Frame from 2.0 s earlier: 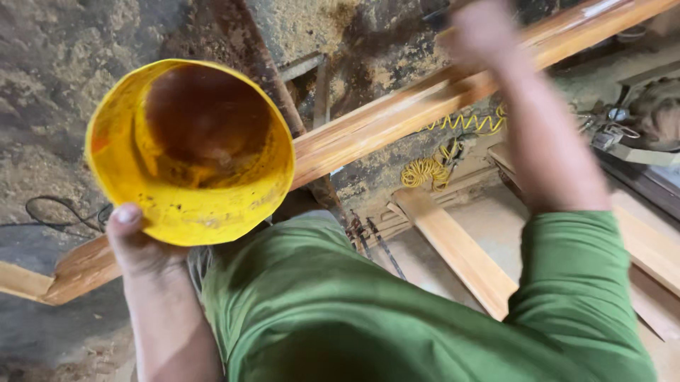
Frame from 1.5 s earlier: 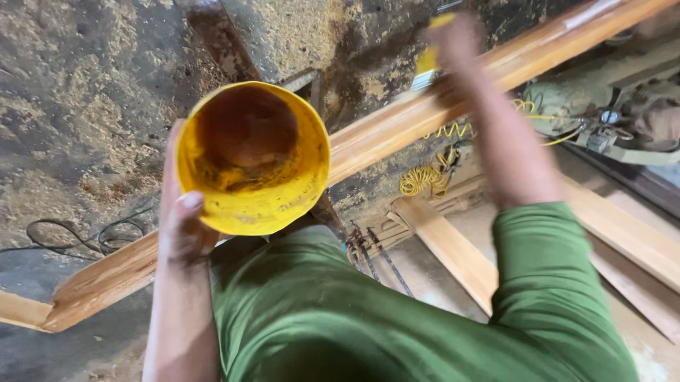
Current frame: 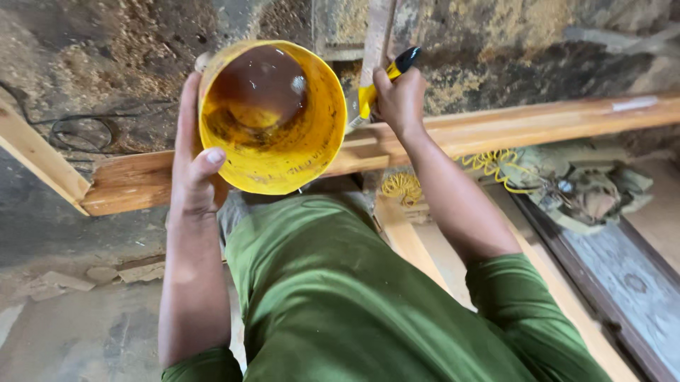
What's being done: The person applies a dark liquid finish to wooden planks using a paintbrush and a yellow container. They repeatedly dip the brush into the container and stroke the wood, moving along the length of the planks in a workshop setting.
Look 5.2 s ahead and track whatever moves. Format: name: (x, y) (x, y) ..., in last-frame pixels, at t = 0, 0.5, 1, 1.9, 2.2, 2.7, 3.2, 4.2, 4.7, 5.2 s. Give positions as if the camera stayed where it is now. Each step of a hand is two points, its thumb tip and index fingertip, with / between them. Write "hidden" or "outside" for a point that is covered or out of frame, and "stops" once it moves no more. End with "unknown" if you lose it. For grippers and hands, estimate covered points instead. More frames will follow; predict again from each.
yellow plastic container: (272, 117) (284, 118) (278, 130) (170, 153) (189, 225) (235, 266) (289, 329) (207, 287) (177, 263) (169, 266)
yellow-handled paintbrush: (374, 91) (495, 89) (509, 112) (474, 125) (308, 213) (376, 214) (509, 215) (249, 281) (239, 279) (206, 275)
left hand: (220, 157)/(199, 71) (240, 153)/(212, 71) (222, 168)/(206, 75) (87, 218)/(92, 102) (97, 295)/(129, 152) (177, 326)/(199, 242) outside/(266, 308) (198, 307)/(145, 275) (164, 286)/(117, 248) (167, 282)/(106, 252)
right hand: (384, 73)/(389, 88) (498, 77)/(504, 90) (531, 88)/(535, 96) (487, 111)/(484, 128) (336, 219)/(340, 220) (373, 228)/(373, 228) (520, 217)/(513, 214) (258, 285)/(259, 276) (265, 288)/(260, 278) (218, 284)/(228, 276)

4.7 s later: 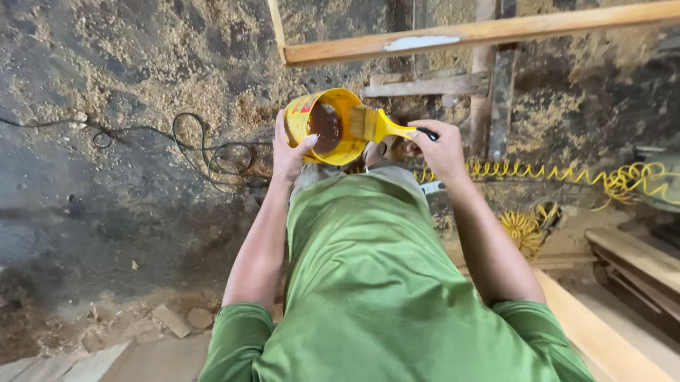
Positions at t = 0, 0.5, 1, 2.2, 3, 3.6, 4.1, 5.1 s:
yellow plastic container: (327, 127) (317, 139) (308, 140) (239, 182) (251, 167) (302, 149) (348, 128) (398, 122)
yellow-handled paintbrush: (387, 127) (352, 139) (355, 149) (295, 109) (417, 95) (414, 81) (418, 96) (437, 126)
left hand: (316, 142)/(283, 111) (314, 154)/(274, 117) (298, 150)/(265, 121) (218, 201)/(210, 176) (228, 187)/(223, 158) (277, 159)/(271, 130) (329, 140)/(308, 112) (393, 134)/(359, 104)
right hand: (414, 134)/(408, 128) (362, 150)/(371, 144) (369, 158)/(374, 149) (308, 130)/(309, 118) (405, 109)/(411, 99) (418, 108)/(415, 102) (429, 116)/(429, 108) (455, 139)/(452, 136)

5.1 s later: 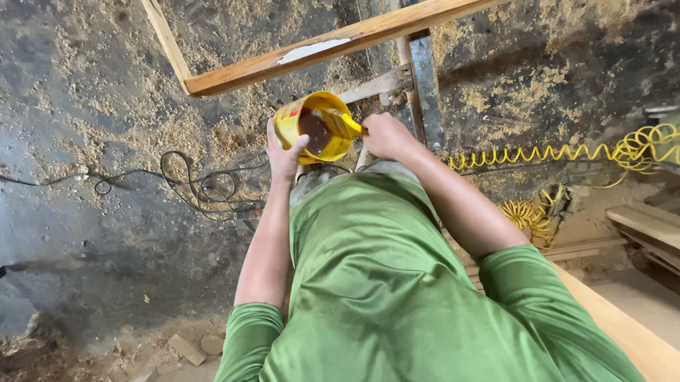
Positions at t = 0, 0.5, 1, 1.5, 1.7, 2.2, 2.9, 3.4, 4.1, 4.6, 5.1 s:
yellow plastic container: (313, 127) (306, 121) (282, 150) (272, 145) (255, 152) (252, 153) (375, 113) (424, 112) (479, 67) (479, 69) (507, 57)
yellow-handled paintbrush: (348, 125) (435, 46) (359, 83) (430, 61) (376, 71) (351, 73) (422, 64) (611, 1) (529, 74) (533, 68) outside
left hand: (308, 140)/(273, 117) (287, 135)/(268, 123) (264, 172)/(253, 146) (246, 169)/(242, 141) (229, 177)/(234, 152) (229, 179)/(234, 153) (356, 135)/(350, 110) (413, 130)/(393, 105) (474, 79)/(439, 39) (472, 73)/(433, 47) (499, 69)/(461, 52)
right hand: (368, 135)/(368, 132) (442, 67)/(438, 54) (360, 102)/(361, 99) (419, 85)/(423, 70) (369, 93)/(369, 90) (365, 98)/(364, 94) (436, 82)/(434, 68) (591, 28)/(593, 20) (549, 93)/(539, 91) (555, 90)/(545, 79) (671, 6)/outside

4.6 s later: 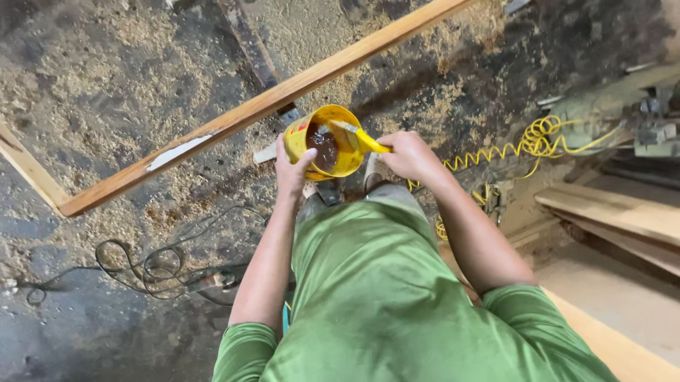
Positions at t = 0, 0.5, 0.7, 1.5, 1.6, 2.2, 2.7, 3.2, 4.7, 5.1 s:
yellow plastic container: (325, 142) (344, 129) (366, 122) (362, 154) (355, 160) (332, 190) (329, 203) (401, 140) (491, 61) (477, 59)
yellow-handled paintbrush: (361, 138) (458, 39) (518, 14) (482, 36) (438, 49) (434, 66) (323, 116) (494, 25) (514, 64) (523, 51)
left hand: (315, 150)/(282, 129) (331, 146)/(305, 131) (358, 143)/(335, 125) (358, 179)/(338, 163) (352, 186)/(334, 169) (324, 215)/(308, 197) (320, 230)/(299, 206) (391, 157)/(368, 132) (493, 73)/(450, 45) (472, 63)/(437, 49)
right hand: (383, 154)/(376, 144) (470, 58)/(468, 41) (507, 37)/(511, 22) (470, 61)/(476, 50) (433, 74)/(438, 64) (421, 91)/(426, 77) (341, 132)/(337, 116) (483, 49)/(487, 38) (531, 65)/(528, 69) (549, 65)/(535, 55)

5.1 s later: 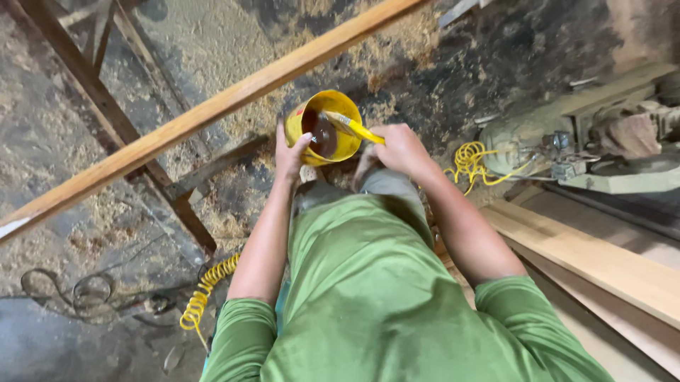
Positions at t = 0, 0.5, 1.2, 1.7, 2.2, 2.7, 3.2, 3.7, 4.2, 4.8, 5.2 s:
yellow plastic container: (324, 127) (347, 112) (372, 139) (350, 155) (323, 182) (321, 189) (355, 158) (438, 90) (464, 61) (483, 44) (471, 34)
yellow-handled paintbrush: (355, 128) (454, 27) (428, 42) (388, 60) (441, 41) (327, 103) (423, 44) outside (543, 14) (522, 36) outside
left hand: (311, 136)/(285, 114) (329, 126)/(308, 108) (365, 162)/(353, 143) (343, 183)/(332, 163) (316, 210)/(303, 189) (309, 213)/(295, 190) (343, 179)/(326, 149) (434, 105)/(406, 81) (465, 74)/(419, 63) (484, 58)/(438, 42) (463, 45)/(430, 40)
right hand: (380, 145)/(370, 131) (463, 51)/(465, 30) (440, 62)/(438, 59) (393, 81)/(391, 75) (435, 65)/(439, 46) (349, 117)/(344, 100) (423, 69)/(426, 60) (515, 14)/outside (564, 34)/(554, 15) (543, 42)/(531, 45) (568, 17)/outside

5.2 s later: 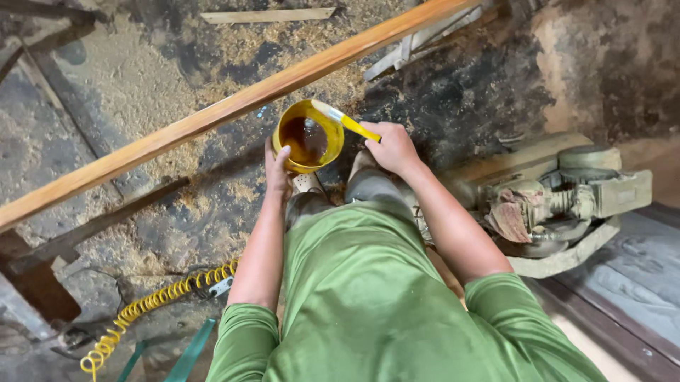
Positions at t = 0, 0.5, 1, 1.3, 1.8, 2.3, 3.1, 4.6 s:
yellow plastic container: (308, 136) (331, 125) (320, 165) (309, 172) (286, 212) (286, 201) (330, 150) (447, 78)
yellow-handled paintbrush: (348, 123) (507, 32) (378, 93) (460, 51) (364, 95) (351, 91) (399, 74) (491, 65)
left hand: (289, 152)/(273, 137) (316, 144)/(301, 126) (306, 187)/(301, 165) (294, 197)/(291, 174) (271, 238)/(269, 213) (271, 228)/(270, 203) (310, 171)/(310, 149) (434, 79)/(409, 65)
right hand: (370, 143)/(364, 125) (491, 60)/(501, 41) (391, 108)/(392, 101) (443, 78)/(457, 61) (369, 116)/(371, 110) (372, 107)/(368, 93) (415, 93)/(415, 80) (510, 84)/(501, 74)

